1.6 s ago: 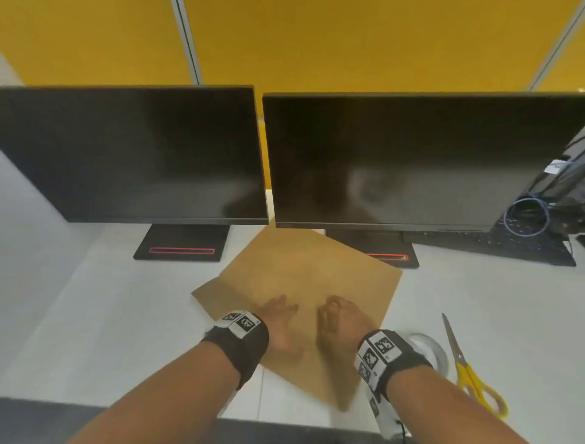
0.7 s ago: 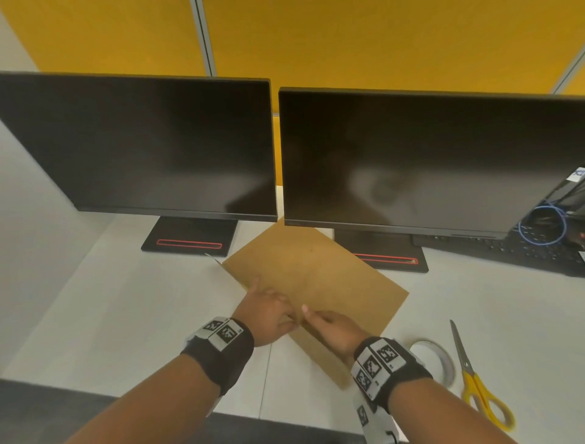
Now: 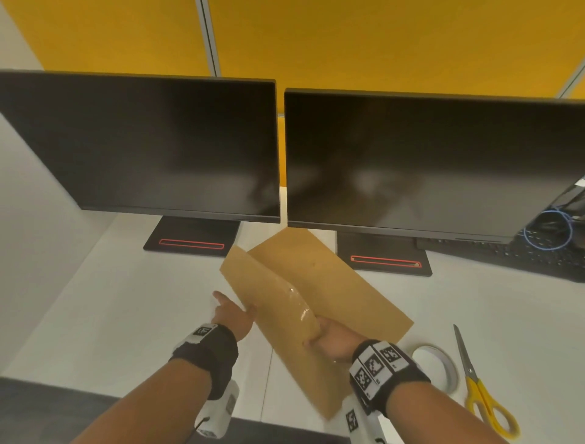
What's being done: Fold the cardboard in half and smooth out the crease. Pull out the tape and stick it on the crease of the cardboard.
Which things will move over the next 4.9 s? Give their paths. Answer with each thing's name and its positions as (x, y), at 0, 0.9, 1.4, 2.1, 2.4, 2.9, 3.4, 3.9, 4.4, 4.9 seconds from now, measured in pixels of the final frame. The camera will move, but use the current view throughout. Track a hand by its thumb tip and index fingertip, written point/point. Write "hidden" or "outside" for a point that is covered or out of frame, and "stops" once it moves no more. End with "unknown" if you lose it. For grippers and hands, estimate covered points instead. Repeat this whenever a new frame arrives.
brown cardboard envelope: (314, 311) (263, 323) (229, 362) (291, 333) (309, 337) (299, 335) stops
roll of clear tape: (433, 370) (433, 370) (433, 370) (433, 370) (433, 370) (433, 370) (433, 370) (433, 370) (435, 372) (372, 306)
left hand: (253, 303)/(210, 291) (228, 288)/(214, 276) (213, 296)/(217, 276) (267, 297)/(267, 259) (294, 336)/(304, 299) (292, 337)/(294, 300) (291, 337)/(293, 299) (335, 336)/(348, 307) (342, 339)/(349, 309) (346, 284)/(353, 286)
right hand: (303, 341)/(299, 331) (261, 334)/(272, 301) (226, 270)/(205, 257) (326, 272)/(328, 262) (349, 287)/(348, 273) (313, 337)/(311, 304) (319, 331)/(317, 305) (436, 354)/(420, 326) (428, 338)/(418, 335) (375, 293)/(369, 295)

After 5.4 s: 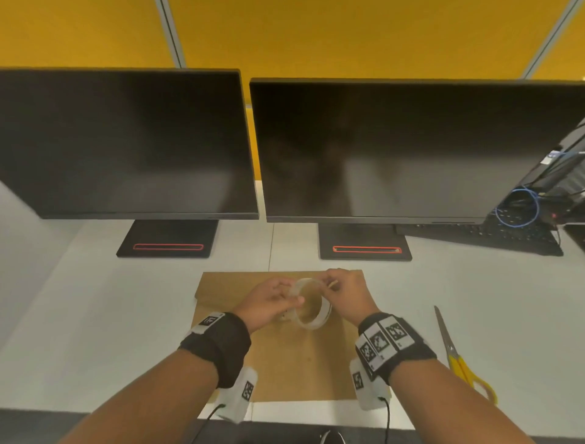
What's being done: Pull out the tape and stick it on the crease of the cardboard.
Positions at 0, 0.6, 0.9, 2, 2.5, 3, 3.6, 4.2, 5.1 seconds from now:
roll of clear tape: (310, 303) (305, 272) (311, 273) (321, 270) (311, 276) (306, 274) (312, 275) (297, 271) (279, 275)
left hand: (302, 299)/(300, 286) (289, 259)/(286, 258) (293, 255)/(296, 260) (304, 271)/(301, 270) (304, 268)/(294, 261) (310, 270)/(301, 284) (322, 275)/(318, 271) (309, 268)/(296, 286) (297, 269)/(275, 280)
right hand: (317, 285)/(314, 281) (319, 283)/(313, 282) (319, 295)/(319, 281) (333, 275)/(335, 273) (329, 259)/(325, 263) (334, 266)/(328, 271) (326, 273)/(335, 260) (320, 269)/(319, 271) (337, 265)/(334, 269)

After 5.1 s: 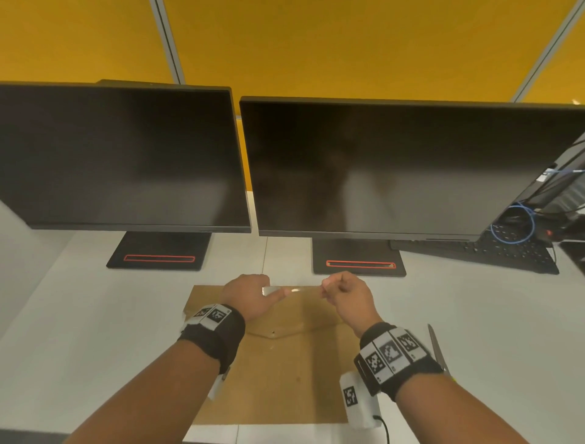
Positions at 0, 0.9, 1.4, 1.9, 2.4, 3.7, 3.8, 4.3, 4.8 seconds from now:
roll of clear tape: (269, 292) (257, 303) (245, 316) (257, 324) (262, 332) (245, 328) stops
left hand: (288, 286)/(265, 296) (265, 272)/(251, 297) (266, 298)/(247, 307) (267, 304)/(252, 319) (275, 317)/(259, 324) (275, 326)/(274, 326) (276, 326)/(275, 326) (283, 338)/(316, 317) (279, 343)/(316, 318)
right hand: (329, 282)/(325, 286) (344, 284)/(342, 287) (350, 289)/(350, 298) (356, 302)/(358, 306) (357, 314)/(361, 319) (367, 320)/(366, 324) (366, 321)/(364, 321) (365, 322)/(367, 320) (371, 319)/(371, 315)

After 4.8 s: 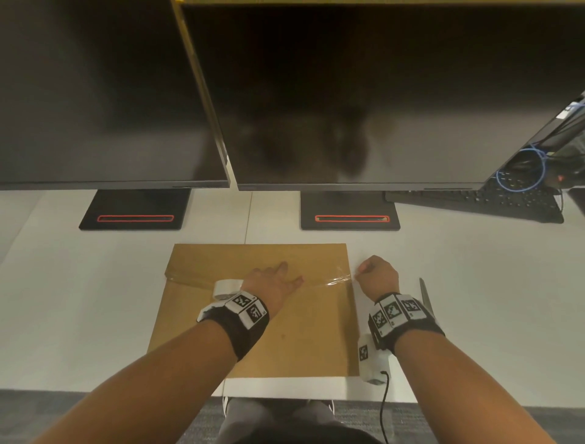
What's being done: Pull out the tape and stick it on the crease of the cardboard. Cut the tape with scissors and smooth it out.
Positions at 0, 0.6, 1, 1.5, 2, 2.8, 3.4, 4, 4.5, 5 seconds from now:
roll of clear tape: (229, 289) (229, 289) (241, 294) (218, 301) (219, 290) (220, 273) stops
yellow-handled scissors: (427, 302) (427, 302) (427, 302) (427, 302) (427, 302) (427, 302) (427, 302) (427, 302) (489, 302) (491, 303)
left hand: (264, 301)/(304, 275) (273, 285)/(287, 270) (261, 286)/(236, 296) (238, 289)/(220, 295) (242, 287)/(233, 279) (226, 290)/(224, 289) (294, 300)/(305, 271) (312, 300)/(311, 274) (319, 302)/(315, 276) (321, 285)/(314, 271)
right hand: (360, 274)/(361, 271) (301, 293)/(291, 291) (279, 288)/(294, 291) (282, 290)/(291, 289) (261, 292)/(278, 288) (257, 292)/(279, 284) (321, 282)/(314, 272) (365, 287)/(355, 267) (424, 292)/(428, 293) (377, 269)/(373, 266)

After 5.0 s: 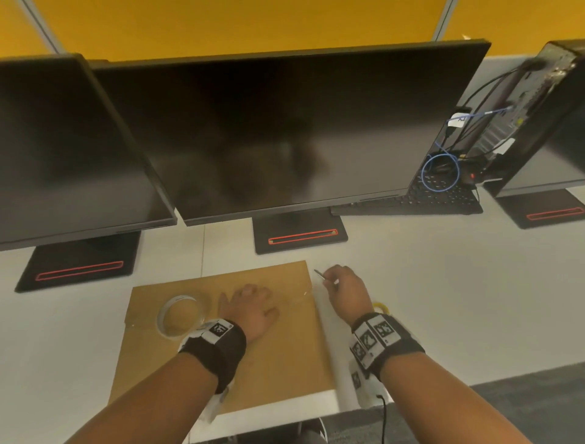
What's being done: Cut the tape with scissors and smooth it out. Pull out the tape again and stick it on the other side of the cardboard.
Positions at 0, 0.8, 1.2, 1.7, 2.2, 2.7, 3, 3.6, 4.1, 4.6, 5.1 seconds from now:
roll of clear tape: (181, 316) hidden hidden (177, 317) (178, 318) (179, 318) (179, 318) (190, 310) (237, 306) (234, 307) (225, 308)
yellow-handled scissors: (352, 292) (224, 305) (240, 303) (261, 321) (260, 328) (259, 327) (259, 328) (285, 298) (328, 283) (337, 291) (338, 291)
left hand: (279, 306)/(272, 293) (183, 267)/(197, 281) (199, 270)/(212, 287) (190, 332)/(207, 324) (201, 324)/(205, 322) (208, 321)/(208, 326) (207, 321)/(208, 327) (207, 310)/(216, 301) (255, 313)/(269, 297) (259, 312)/(268, 309) (247, 293)/(257, 274)
right hand: (328, 281)/(325, 278) (242, 320)/(223, 297) (256, 316)/(241, 296) (281, 327)/(259, 313) (277, 325)/(254, 317) (278, 324)/(257, 318) (280, 324)/(256, 317) (288, 314)/(282, 288) (338, 298)/(331, 282) (353, 301)/(341, 284) (283, 288)/(280, 277)

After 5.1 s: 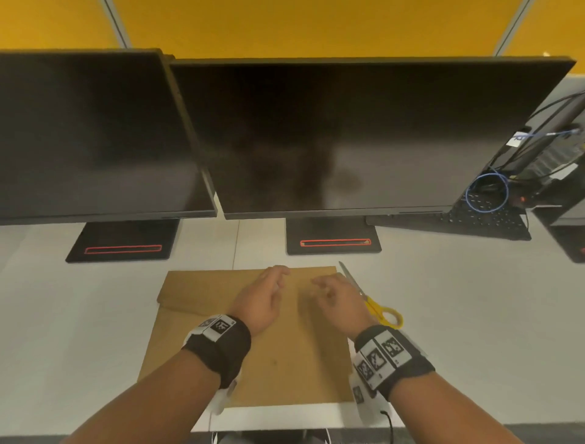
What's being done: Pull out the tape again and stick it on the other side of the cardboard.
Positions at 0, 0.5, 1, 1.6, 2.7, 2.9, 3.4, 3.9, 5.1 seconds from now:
roll of clear tape: (252, 304) (242, 305) (225, 299) (228, 299) (230, 302) (236, 304) (243, 302) (256, 310) (264, 321)
left hand: (278, 292)/(289, 274) (238, 282)/(243, 275) (195, 282)/(199, 283) (190, 287)/(191, 287) (155, 283)/(159, 284) (155, 283)/(159, 284) (145, 292)/(148, 292) (153, 299)/(159, 300) (156, 302)/(163, 301)
right hand: (313, 292)/(311, 280) (239, 316)/(247, 284) (223, 305)/(223, 307) (220, 294)/(235, 302) (237, 289)/(247, 308) (234, 291)/(249, 306) (243, 289)/(254, 303) (249, 302)/(262, 311) (241, 301)/(257, 316)

